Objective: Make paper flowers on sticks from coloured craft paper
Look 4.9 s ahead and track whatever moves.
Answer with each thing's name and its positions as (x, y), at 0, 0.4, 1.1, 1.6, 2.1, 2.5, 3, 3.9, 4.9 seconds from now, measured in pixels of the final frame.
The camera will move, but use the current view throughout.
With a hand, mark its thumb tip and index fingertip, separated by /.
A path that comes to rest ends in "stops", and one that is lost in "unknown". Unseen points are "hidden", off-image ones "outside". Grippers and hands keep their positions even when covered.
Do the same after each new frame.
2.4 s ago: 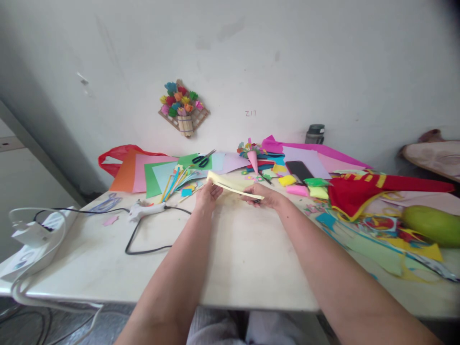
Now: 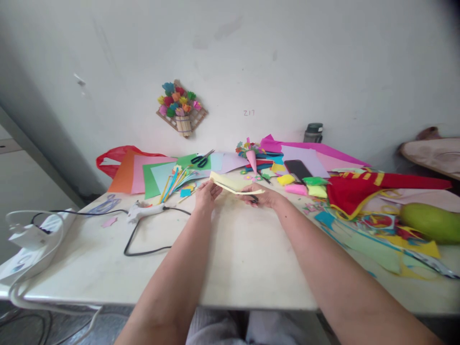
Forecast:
left hand: (214, 180)/(213, 182) (216, 181)/(213, 182) (215, 181)/(214, 181) (220, 183)/(218, 182) (221, 183)/(220, 184) (224, 183)/(223, 185) (225, 184)/(223, 186) (225, 185)/(222, 186) (221, 183)/(219, 185)

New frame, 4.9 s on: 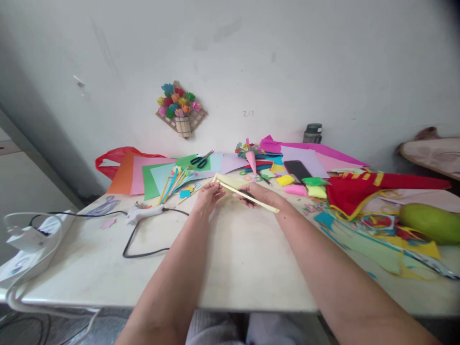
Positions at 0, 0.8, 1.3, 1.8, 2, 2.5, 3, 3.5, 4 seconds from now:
pale yellow paper sheet: (225, 181) (225, 181) (228, 180) (240, 175) stops
small black-handled scissors: (243, 194) (243, 194) (245, 194) (254, 187) (257, 187) stops
narrow pale yellow paper strip: (247, 196) (249, 198) (251, 198) (248, 194) (247, 194) (242, 197) (233, 190) (223, 187) (224, 194)
left hand: (220, 184)/(218, 186) (221, 186)/(219, 188) (222, 186)/(220, 188) (216, 184)/(216, 184) (216, 183)/(214, 183) (214, 180)/(211, 182) (220, 179)/(220, 183) (219, 179)/(220, 182) (189, 178)/(190, 179)
right hand: (234, 197)/(237, 199) (236, 196)/(239, 201) (236, 195)/(239, 200) (250, 193)/(255, 193) (261, 193)/(260, 191) (235, 194)/(239, 203) (231, 197)/(238, 201) (229, 198)/(233, 202) (238, 204)/(243, 207)

